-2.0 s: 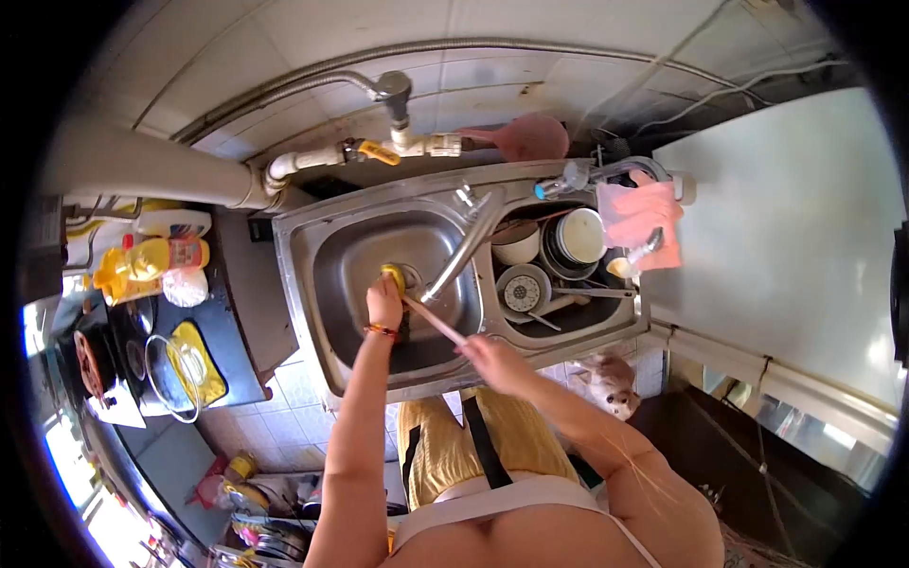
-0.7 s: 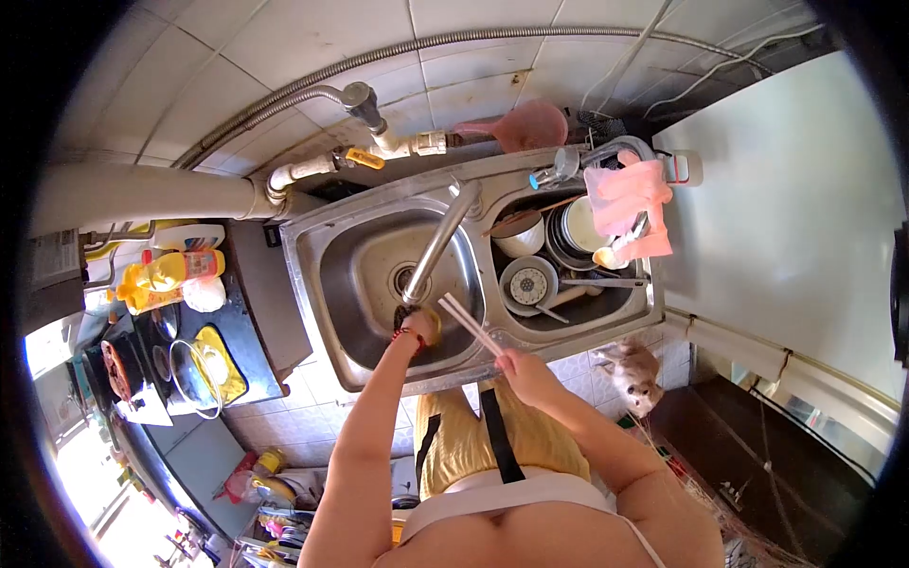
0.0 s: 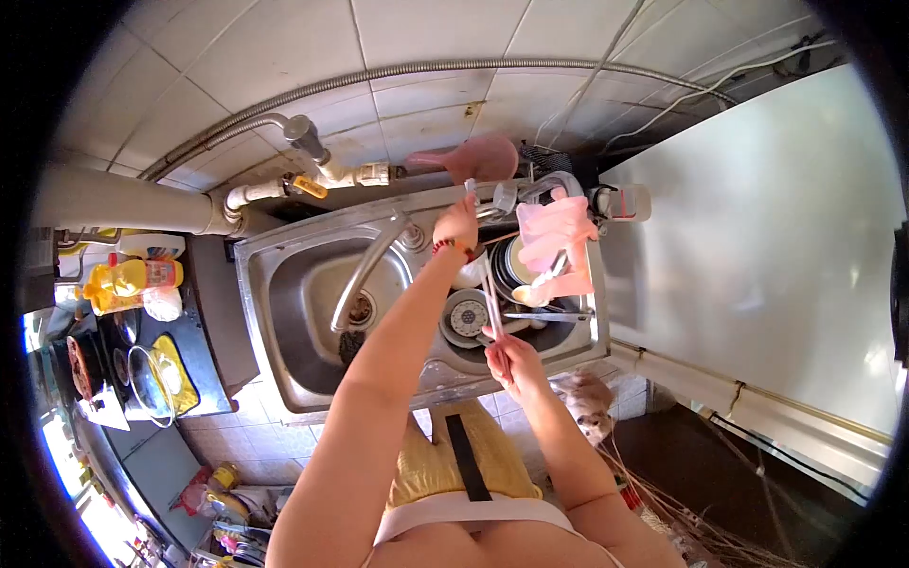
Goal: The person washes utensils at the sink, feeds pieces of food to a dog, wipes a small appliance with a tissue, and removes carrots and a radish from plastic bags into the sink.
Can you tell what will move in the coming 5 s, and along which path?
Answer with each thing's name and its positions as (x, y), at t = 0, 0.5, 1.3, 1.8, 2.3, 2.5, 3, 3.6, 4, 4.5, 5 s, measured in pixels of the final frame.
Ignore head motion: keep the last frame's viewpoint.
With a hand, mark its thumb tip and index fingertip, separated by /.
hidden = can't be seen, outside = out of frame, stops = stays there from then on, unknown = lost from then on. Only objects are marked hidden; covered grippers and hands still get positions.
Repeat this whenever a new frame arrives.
pair of pale pink chopsticks: (493, 305) (482, 266) hidden hidden hidden hidden (540, 326) (486, 340) (418, 370) (474, 538) outside
small tap lever: (472, 193) (469, 197) (469, 197) (469, 197) (469, 197) (469, 197) (474, 202) (485, 214) stops
left hand: (474, 201)/(464, 205) (499, 256)/(505, 261) (516, 292)/(510, 290) (521, 275)/(512, 271) (495, 292)/(489, 290) (491, 279)/(486, 283) (481, 205)/(480, 196) (461, 291)/(479, 290) (417, 371)/(445, 355) (443, 457)/(479, 435) outside
right hand: (500, 339)/(490, 333) (501, 283)/(494, 289) (492, 282)/(499, 287) (521, 283)/(518, 288) (491, 274)/(492, 293) (499, 272)/(495, 294) (546, 302)/(547, 293) (526, 350)/(499, 345) (392, 398)/(404, 380) (466, 543)/(466, 530) outside

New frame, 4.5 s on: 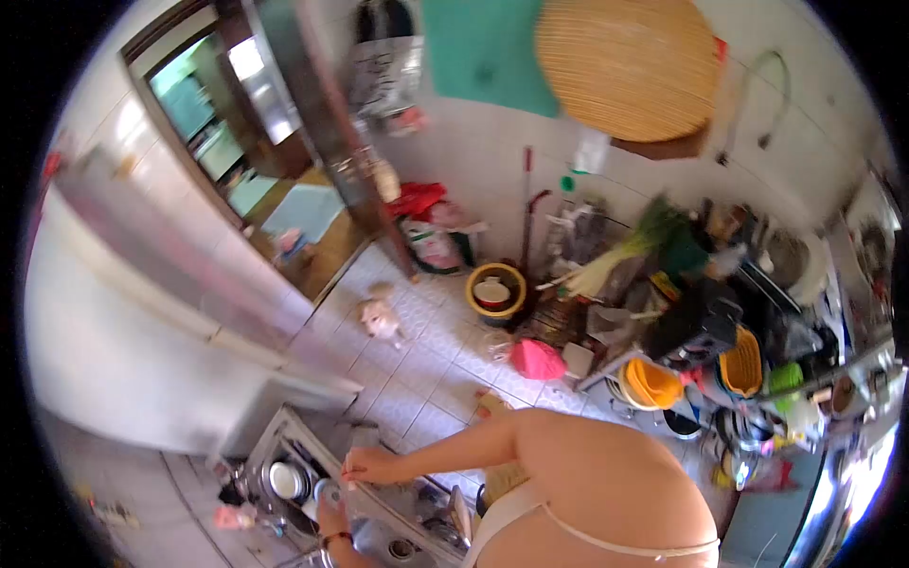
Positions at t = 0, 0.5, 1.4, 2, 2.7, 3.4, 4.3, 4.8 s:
pair of pale pink chopsticks: (349, 469) (738, 191) (711, 220) hidden hidden hidden hidden hidden
left hand: (343, 504)/(319, 493) (428, 310)/(411, 284) (555, 254)/(554, 235) (511, 295)/(499, 271) outside (341, 538)/(333, 541) (345, 536)/(340, 542) (340, 550)/(346, 555)
right hand: (345, 480)/(350, 477) (736, 189)/(733, 188) (707, 213)/(712, 220) (591, 168)/(585, 153) (382, 550)/(356, 559) (179, 490)/(172, 488) (265, 471)/(259, 473) (311, 480)/(308, 474)

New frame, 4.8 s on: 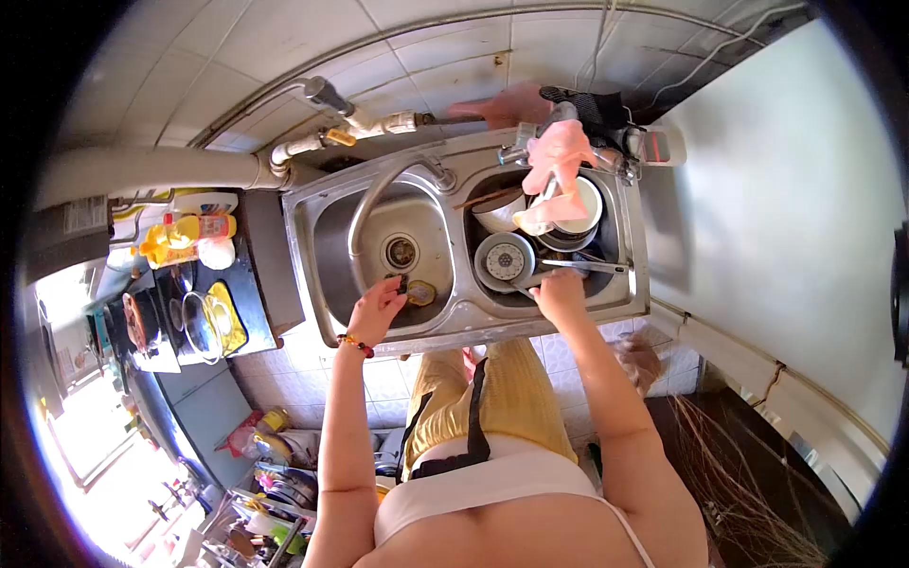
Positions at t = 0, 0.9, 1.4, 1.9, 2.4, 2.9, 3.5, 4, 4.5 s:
yellow dish sponge: (420, 293) (416, 284) (361, 279) (368, 291) (371, 264) (380, 265) (363, 272) (347, 250) (376, 280)
metal spoon: (521, 290) (492, 272) (383, 296) (393, 293) (397, 274) (404, 292) (399, 276) (397, 279) (400, 269)
left hand: (403, 297)/(397, 281) (417, 293)/(416, 283) (360, 286)/(359, 284) (375, 295)/(377, 286) (369, 268)/(367, 264) (380, 258)/(392, 269) (371, 273)/(371, 271) (364, 253)/(366, 261) (388, 277)/(397, 286)
right hand: (534, 291)/(546, 287) (511, 298)/(519, 300) (389, 313)/(396, 317) (412, 306)/(414, 303) (419, 289)/(415, 279) (400, 299)/(395, 306) (424, 292)/(421, 287) (417, 307)/(422, 309) (396, 274)/(402, 265)

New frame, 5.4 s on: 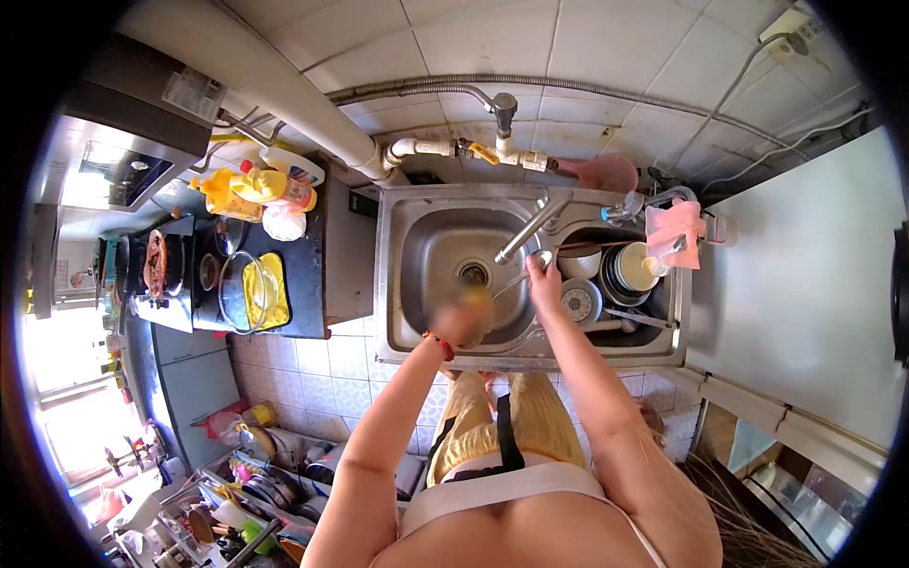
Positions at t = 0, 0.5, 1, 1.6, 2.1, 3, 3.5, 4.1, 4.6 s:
yellow dish sponge: (474, 302) (454, 295) (456, 302) (465, 304) stops
metal spoon: (520, 275) (569, 266) (598, 205) hidden hidden hidden (638, 294) (577, 325) outside
left hand: (484, 321)/(482, 308) (453, 307)/(460, 290) (459, 313)/(464, 300) (597, 262)/(587, 259) (613, 268)/(609, 263) (601, 232)/(593, 206) (611, 238)/(619, 211) (480, 327)/(484, 315) (550, 534)/(574, 543)
right hand: (530, 255)/(524, 265) (563, 265)/(559, 270) (601, 199)/(612, 191) (612, 263)/(602, 282) (622, 281)/(616, 293) (604, 259)/(602, 261) (633, 304)/(637, 298) (574, 340)/(575, 334) outside

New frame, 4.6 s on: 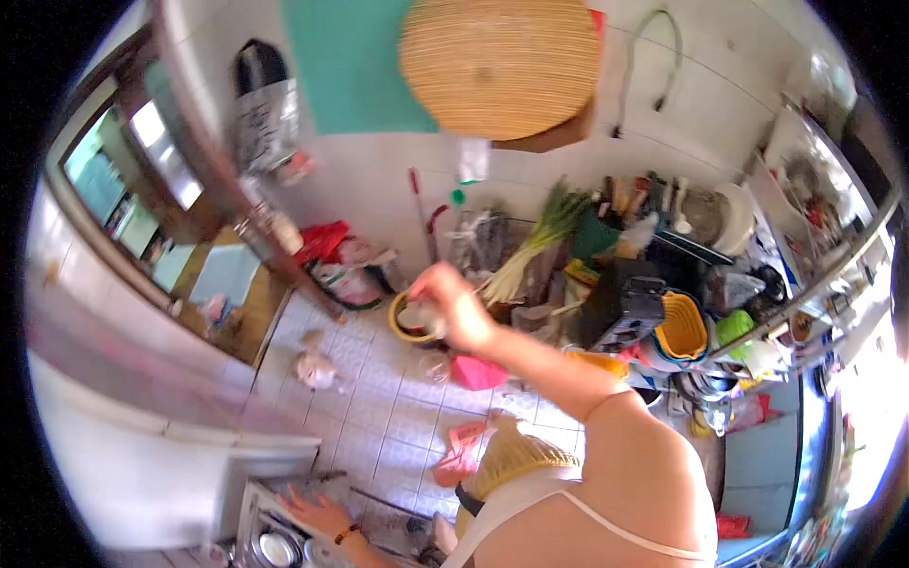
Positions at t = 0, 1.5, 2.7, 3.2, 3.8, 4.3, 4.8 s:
metal spoon: (422, 307) (638, 192) hidden hidden hidden hidden hidden
left hand: (312, 494)/(289, 484) (334, 404)/(320, 395) outside outside outside outside outside
right hand: (426, 300)/(420, 294) (626, 201)/(635, 196) (291, 565)/(277, 565) (278, 536)/(277, 551) (270, 527)/(270, 533) (255, 519)/(256, 517) (261, 536)/(259, 537)

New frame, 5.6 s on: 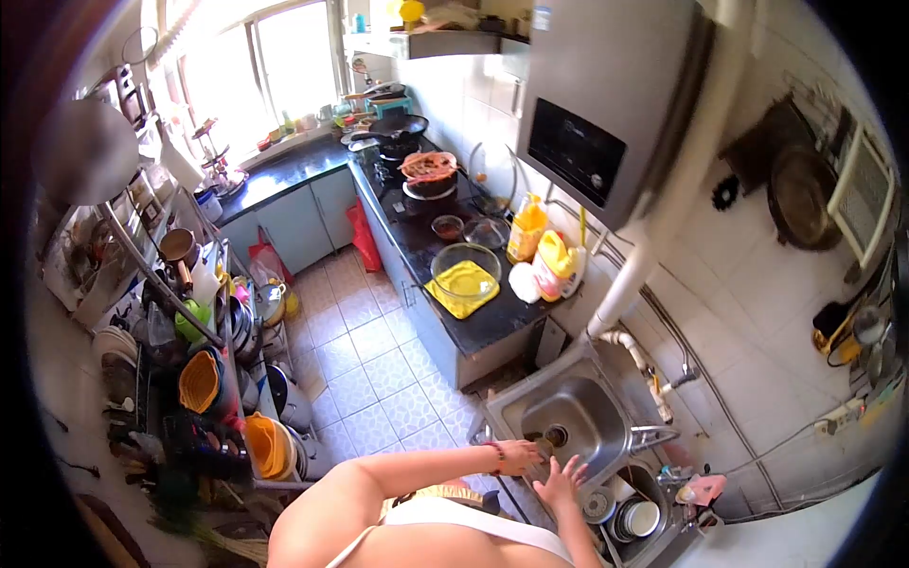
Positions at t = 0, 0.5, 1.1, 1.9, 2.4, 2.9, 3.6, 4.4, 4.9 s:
piece of cooked meat: hidden hidden hidden hidden hidden hidden (433, 154) (415, 155) (417, 171)
left hand: (522, 471)/(537, 457) (348, 359)/(354, 346) (353, 233)/(358, 227) (383, 147)/(388, 143) (381, 152)/(386, 151) (378, 154)/(383, 153) (383, 154)/(388, 154) (421, 160)/(428, 160) (419, 164)/(426, 160)
right hand: (534, 484)/(556, 458) (384, 371)/(389, 345) (380, 227)/(382, 216) (400, 156)/(402, 151) (418, 153)/(419, 151) (423, 151)/(424, 148) (434, 148)/(435, 153) (418, 153)/(417, 157) (415, 169)/(417, 174)

